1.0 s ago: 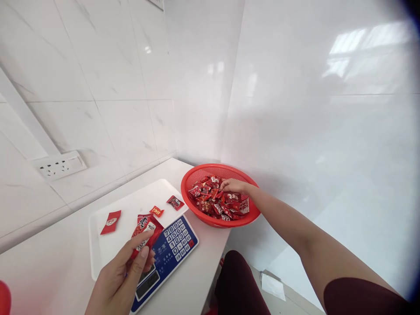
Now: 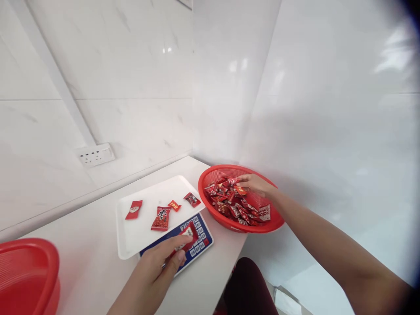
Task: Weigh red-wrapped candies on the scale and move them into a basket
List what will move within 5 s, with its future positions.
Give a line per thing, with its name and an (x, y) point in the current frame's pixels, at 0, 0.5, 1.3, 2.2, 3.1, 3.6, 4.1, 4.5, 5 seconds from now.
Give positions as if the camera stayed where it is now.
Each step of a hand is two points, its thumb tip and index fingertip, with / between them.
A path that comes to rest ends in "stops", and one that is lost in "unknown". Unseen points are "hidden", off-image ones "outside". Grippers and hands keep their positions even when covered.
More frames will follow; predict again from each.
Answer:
red candy with white rectangular label: (187, 236) (197, 258) (196, 253) (196, 253) (198, 249) stops
small orange-red candy: (241, 190) (181, 209) (180, 211) hidden hidden hidden hidden hidden hidden
small dark red candy: hidden (186, 187) (175, 201) stops
left hand: (183, 251)/(191, 239) (188, 274)/(206, 268) (189, 272)/(206, 262) (191, 267)/(206, 261) (191, 268)/(203, 257) (190, 264)/(201, 255) (191, 264)/(200, 253) (191, 264)/(202, 255) (189, 266)/(204, 257)
right hand: (236, 185)/(234, 184) (188, 190)/(183, 188) (188, 206)/(179, 206) (203, 192)/(203, 193) (230, 207)/(224, 198) (235, 206)/(232, 196) (226, 207)/(223, 202) (223, 188)/(227, 191) (212, 184)/(210, 188)

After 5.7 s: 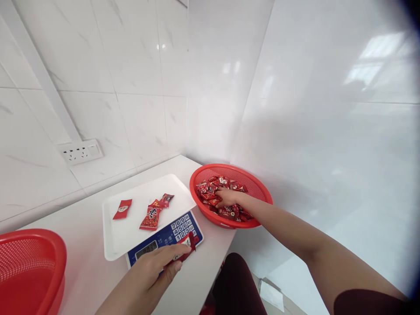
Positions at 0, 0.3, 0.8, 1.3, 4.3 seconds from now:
red candy with white rectangular label: (186, 245) (183, 244) (181, 242) (181, 244) (142, 201)
square red candy packet: hidden hidden (209, 179) (168, 194) (168, 194)
small orange-red candy: hidden (213, 188) (216, 176) (178, 186) (202, 261)
left hand: (179, 262)/(189, 249) (178, 259)/(187, 246) (174, 257)/(186, 245) (174, 262)/(190, 248) (140, 198)/(136, 192)
right hand: (214, 200)/(213, 195) (211, 195)/(212, 193) (211, 181)/(215, 188) (172, 189)/(180, 201) (194, 260)/(190, 271)

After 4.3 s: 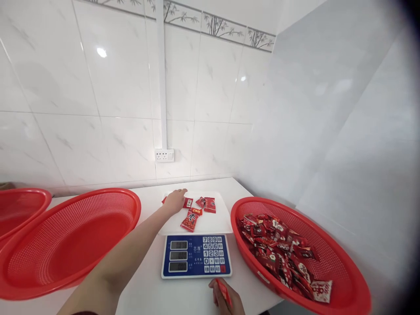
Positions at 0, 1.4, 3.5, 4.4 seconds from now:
small orange-red candy: (223, 290) (211, 289) hidden hidden
pink candy with gold ends: hidden hidden (271, 233) (229, 193)
left hand: (188, 199)/(187, 193) (206, 306)/(212, 309) (196, 211)/(193, 208) (180, 203)/(180, 199)
right hand: (215, 281)/(209, 291) (212, 291)/(205, 290) (280, 252)/(278, 245) (230, 206)/(228, 197)

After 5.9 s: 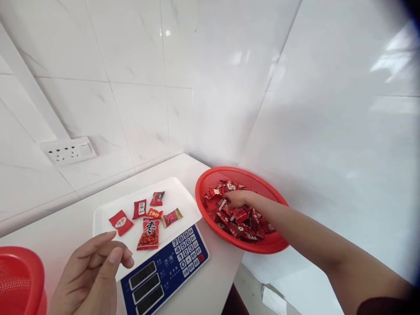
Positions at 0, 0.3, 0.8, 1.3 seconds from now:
left hand: (116, 249)/(108, 235) (119, 249)/(111, 235) (120, 248)/(112, 234) (124, 244)/(117, 232)
right hand: (228, 212)/(224, 207) (218, 197)/(216, 195) (212, 197)/(211, 195) (222, 191)/(218, 189)

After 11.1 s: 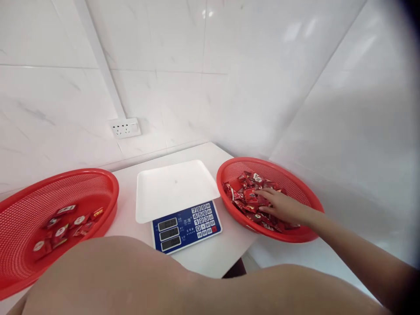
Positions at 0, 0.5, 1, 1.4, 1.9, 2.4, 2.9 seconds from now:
shiny red candy packet: hidden hidden (252, 169) (186, 160) (154, 172) (170, 180) (176, 178)
bunch of large red snack packets: hidden hidden hidden (194, 186) (168, 197) (132, 192) (138, 195)
right hand: (256, 205)/(249, 192) (249, 203)/(242, 186) (249, 174)/(247, 164) (189, 164)/(192, 155) (163, 176)/(166, 165) (176, 178)/(177, 167) (241, 187)/(239, 185)

